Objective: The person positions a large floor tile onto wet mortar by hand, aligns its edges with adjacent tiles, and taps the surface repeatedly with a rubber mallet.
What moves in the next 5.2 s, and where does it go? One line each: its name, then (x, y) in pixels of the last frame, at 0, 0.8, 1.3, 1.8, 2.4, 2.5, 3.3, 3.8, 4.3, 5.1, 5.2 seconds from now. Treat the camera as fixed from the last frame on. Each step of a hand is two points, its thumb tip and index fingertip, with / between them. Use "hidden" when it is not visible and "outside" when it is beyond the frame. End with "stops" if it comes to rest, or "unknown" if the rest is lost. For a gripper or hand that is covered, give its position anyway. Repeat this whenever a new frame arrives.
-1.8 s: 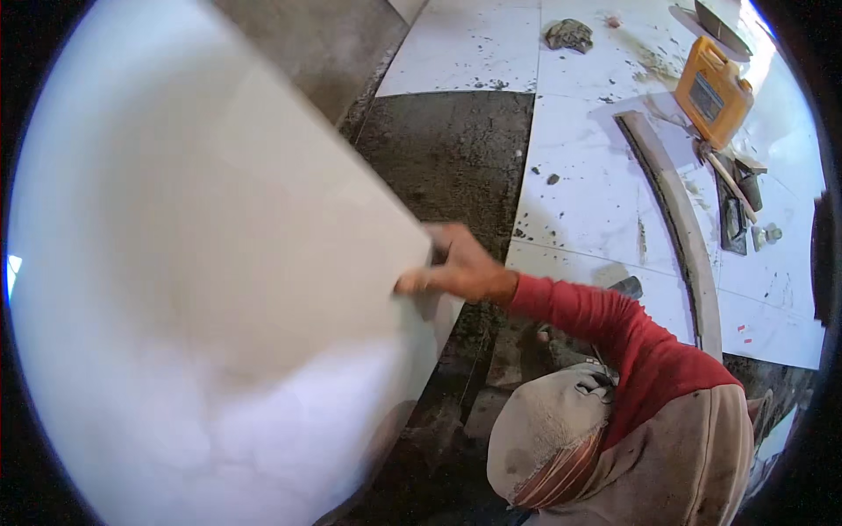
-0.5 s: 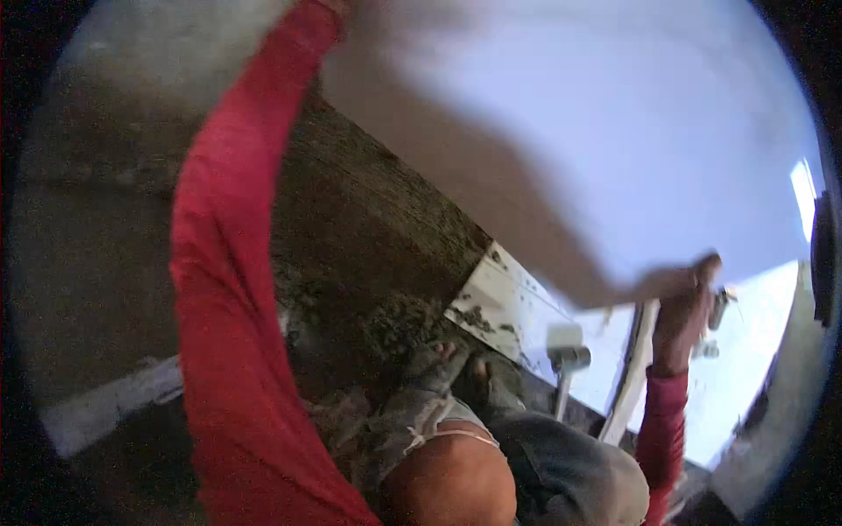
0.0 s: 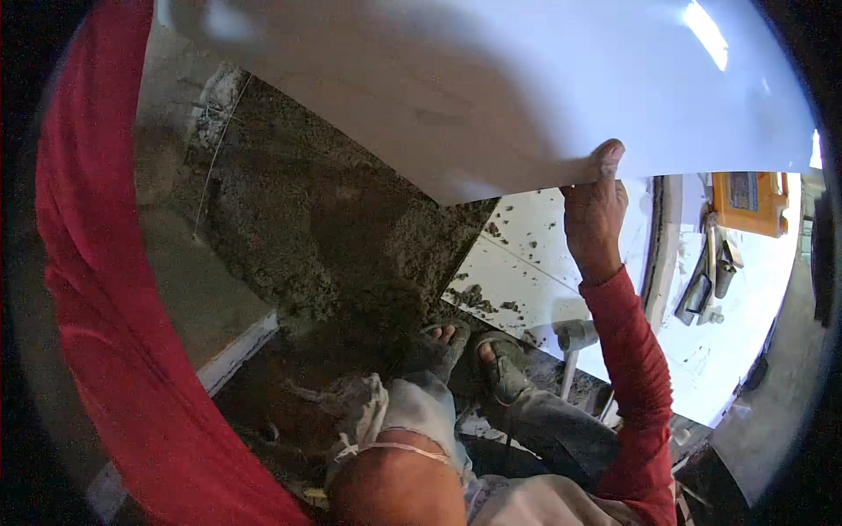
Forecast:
large white marble-look floor tile: (500, 72) (516, 105) (472, 119) (416, 156) (403, 174) (401, 167) (406, 156) (412, 155) (406, 152) (414, 153) (415, 152)
right hand: (604, 150)/(572, 166) (569, 251)/(579, 232) (559, 258)/(546, 250) (521, 270)/(525, 264) (518, 245)/(510, 272) (517, 238)/(509, 267) (519, 235)/(509, 275) (512, 217)/(509, 247) (498, 233)/(502, 255) (491, 250)/(507, 265) (491, 252)/(508, 264)

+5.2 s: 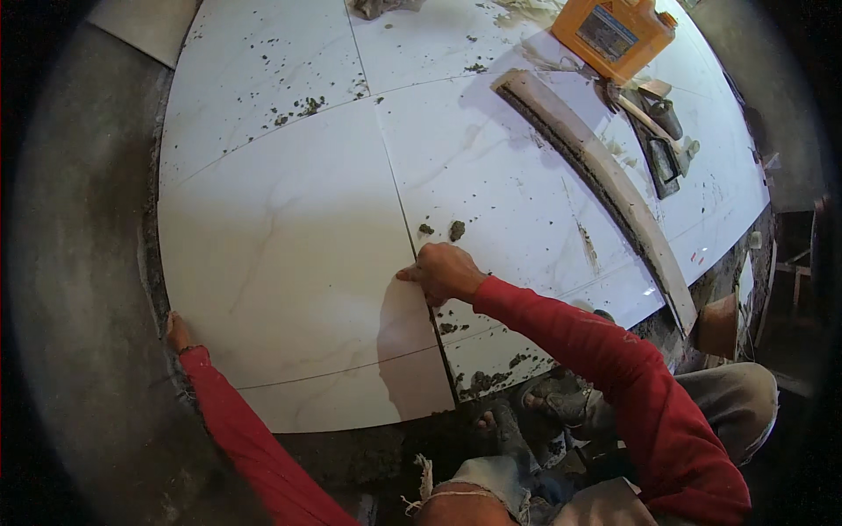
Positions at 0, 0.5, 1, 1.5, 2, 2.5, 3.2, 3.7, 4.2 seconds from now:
large white marble-look floor tile: (292, 274) (294, 270) (293, 272) (300, 284) (305, 287) (298, 279) stops
rubber mallet with wooden handle: (601, 317) (601, 317) (601, 317) (601, 317) (601, 317) (601, 317) (601, 317) (595, 316) (334, 214)
left hand: (172, 310)/(170, 309) (168, 312)/(169, 310) (178, 313)/(171, 315) (176, 311)/(167, 313) (174, 311)/(167, 314) (189, 311)/(170, 311) (223, 306)/(202, 297) (266, 274)/(230, 268) (261, 235)/(227, 227)
right hand: (406, 289)/(431, 283) (406, 281)/(430, 279) (403, 277)/(429, 269) (404, 272)/(430, 281) (408, 279)/(421, 277) (350, 289)/(352, 253) (486, 285)/(508, 263) (623, 347)/(628, 335) (378, 245)/(385, 228)

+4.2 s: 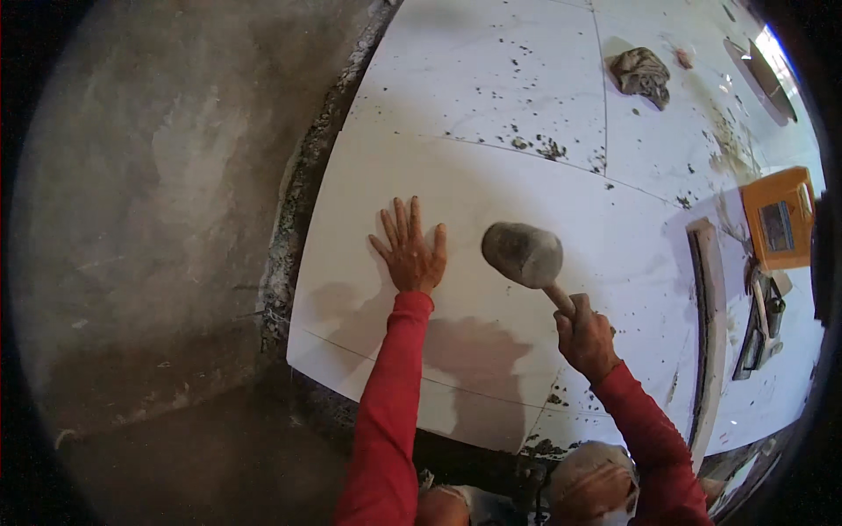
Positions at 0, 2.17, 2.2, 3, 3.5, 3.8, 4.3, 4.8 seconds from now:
rubber mallet with wooden handle: (537, 270) (352, 170) (354, 173) (397, 162) (411, 184) (422, 194) (460, 225) (499, 250)
left hand: (442, 229)/(412, 201) (458, 273)/(424, 239) (460, 271)/(424, 239) (378, 188)/(344, 174) (375, 187)/(345, 175) (371, 189)/(344, 176) stops
right hand: (554, 314)/(566, 303) (380, 208)/(392, 191) (384, 211)/(400, 198) (430, 205)/(448, 204) (435, 220)/(453, 219) (452, 235)/(470, 235) (477, 257)/(498, 254) (508, 271)/(526, 272)

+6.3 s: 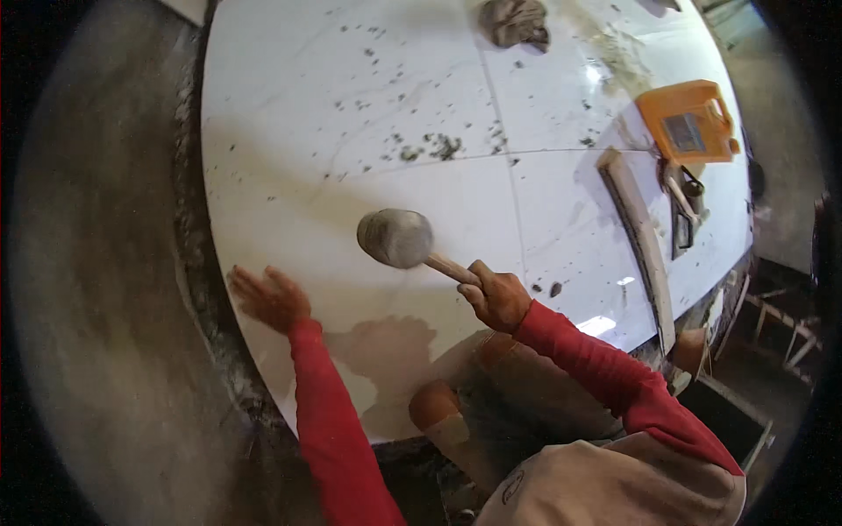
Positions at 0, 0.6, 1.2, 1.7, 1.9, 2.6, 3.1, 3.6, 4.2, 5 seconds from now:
rubber mallet with wooden handle: (414, 250) (374, 261) (312, 250) (318, 253) (341, 279) (370, 332) (374, 324) (357, 339) (375, 334) (410, 334)
right hand: (453, 289)/(468, 278) (400, 286)/(412, 275) (361, 283)/(376, 270) (364, 285)/(376, 269) (383, 297)/(394, 282) (444, 327)/(449, 305) (439, 331)/(450, 309) (415, 345)/(425, 323) (412, 324)/(422, 303) (445, 324)/(456, 301)

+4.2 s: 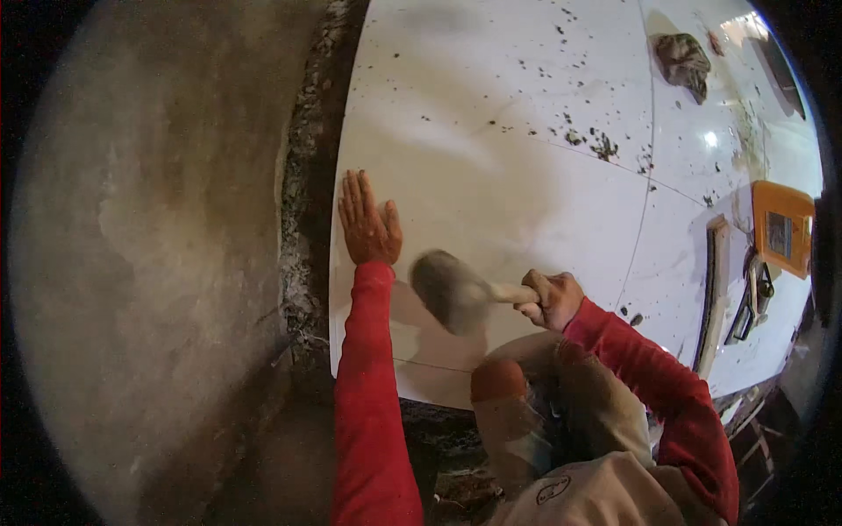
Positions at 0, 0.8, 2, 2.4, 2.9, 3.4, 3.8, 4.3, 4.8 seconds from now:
rubber mallet with wooden handle: (471, 292) (506, 305) (523, 357) (516, 310) (520, 244) (578, 243) (474, 238) (368, 247) (455, 319)
left hand: (390, 202)/(362, 173) (385, 201)/(358, 173) (402, 195)/(366, 170) (401, 192)/(366, 170) (400, 221)/(369, 202) (430, 301)/(393, 290) (425, 300)/(389, 290) (417, 294)/(382, 288) (414, 322)/(388, 308)
right hand: (513, 297)/(528, 280) (544, 309)/(559, 292) (533, 336)/(544, 315) (551, 316)/(558, 301) (566, 266)/(568, 252) (566, 286)/(564, 271) (512, 285)/(520, 275) (469, 303)/(478, 289) (496, 339)/(509, 320)

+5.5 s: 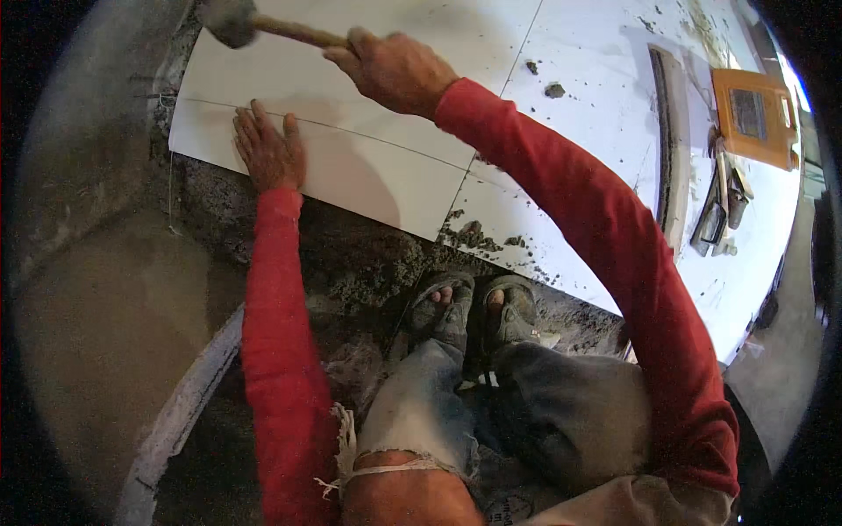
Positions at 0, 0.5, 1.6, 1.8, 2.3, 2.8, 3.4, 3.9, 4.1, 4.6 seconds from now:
rubber mallet with wooden handle: (254, 22) (293, 24) (338, 95) (365, 137) (343, 110) (312, 86) (254, 49) (250, 75) (216, 23) (199, 36)
left hand: (293, 117)/(252, 102) (291, 116)/(253, 99) (290, 117)/(253, 102) (287, 120)/(252, 101) (281, 128)/(250, 106) (277, 125)/(244, 108) (283, 125)/(244, 111) (283, 125)/(235, 121) unknown
right hand: (333, 66)/(356, 48) (391, 82)/(413, 74) (439, 161)/(460, 144) (437, 173)/(458, 156) (420, 160)/(443, 144) (430, 135)/(444, 115) (351, 89)/(372, 77) (296, 73)/(319, 63) (289, 72)/(309, 59) (272, 61)/(298, 49)

